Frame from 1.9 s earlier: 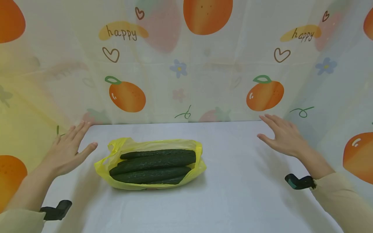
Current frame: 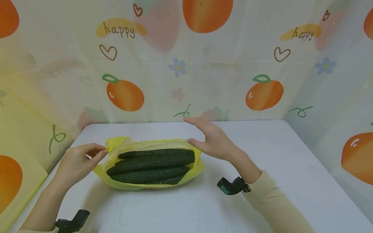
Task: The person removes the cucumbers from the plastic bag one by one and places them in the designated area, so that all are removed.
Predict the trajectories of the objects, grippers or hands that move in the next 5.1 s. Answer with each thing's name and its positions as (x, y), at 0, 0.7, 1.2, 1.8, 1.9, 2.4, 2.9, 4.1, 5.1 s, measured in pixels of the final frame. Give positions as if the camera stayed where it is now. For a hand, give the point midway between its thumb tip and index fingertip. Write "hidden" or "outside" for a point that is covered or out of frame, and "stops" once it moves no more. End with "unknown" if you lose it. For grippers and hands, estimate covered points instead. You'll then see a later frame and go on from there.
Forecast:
dark green cucumber: (152, 162) (152, 162) (152, 162) (152, 162) (152, 162) (152, 162) (152, 163) (149, 155) (140, 139)
left hand: (105, 152) (102, 150) (102, 151) (101, 152) (101, 152) (101, 151) (100, 152) (96, 148) (97, 150)
right hand: (183, 131) (159, 146) (156, 153) (154, 159) (154, 160) (154, 163) (154, 162) (158, 154) (154, 139)

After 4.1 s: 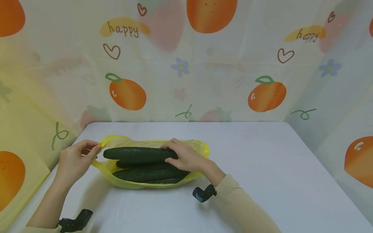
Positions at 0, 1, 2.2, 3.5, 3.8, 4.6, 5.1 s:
dark green cucumber: (150, 155) (142, 138) (209, 126) (242, 133) (242, 135) (240, 138) (240, 139)
right hand: (160, 154) (156, 138) (209, 126) (239, 133) (240, 135) (239, 137) (239, 139)

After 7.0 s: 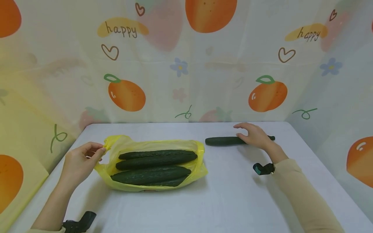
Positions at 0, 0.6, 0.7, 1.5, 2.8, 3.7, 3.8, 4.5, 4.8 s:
dark green cucumber: (151, 175) (151, 175) (151, 175) (151, 175) (151, 175) (150, 177) (150, 177) (149, 171) (150, 167)
right hand: (232, 131) (220, 127) (217, 127) (185, 136) (145, 168) (145, 177) (145, 177) (146, 171) (147, 166)

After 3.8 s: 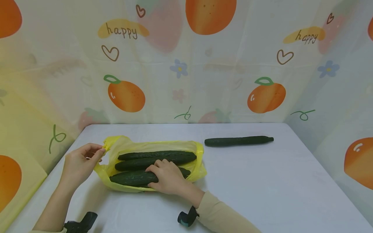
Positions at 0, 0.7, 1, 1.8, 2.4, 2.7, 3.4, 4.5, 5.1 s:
dark green cucumber: (150, 177) (149, 172) (150, 167) (146, 158) (159, 139) (171, 134) (203, 125) (236, 135) (239, 143)
right hand: (144, 178) (145, 171) (147, 166) (144, 158) (157, 141) (169, 135) (198, 127) (232, 136) (236, 144)

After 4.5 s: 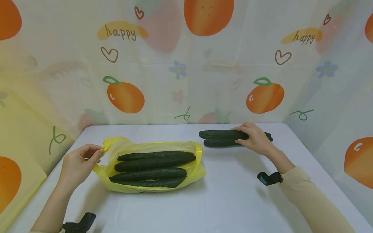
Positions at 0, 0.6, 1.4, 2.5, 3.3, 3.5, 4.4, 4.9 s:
dark green cucumber: (235, 135) (238, 144) (237, 148) stops
right hand: (230, 136) (235, 145) (233, 148) (233, 149) (233, 148) (233, 148) (226, 139) (217, 137)

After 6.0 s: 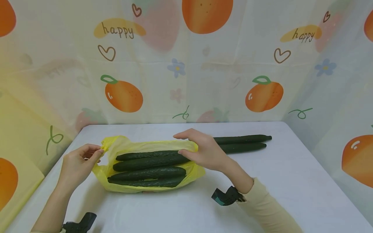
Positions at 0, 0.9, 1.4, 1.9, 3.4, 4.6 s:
right hand: (174, 146) (149, 162) (148, 168) (149, 171) (147, 174) (145, 175)

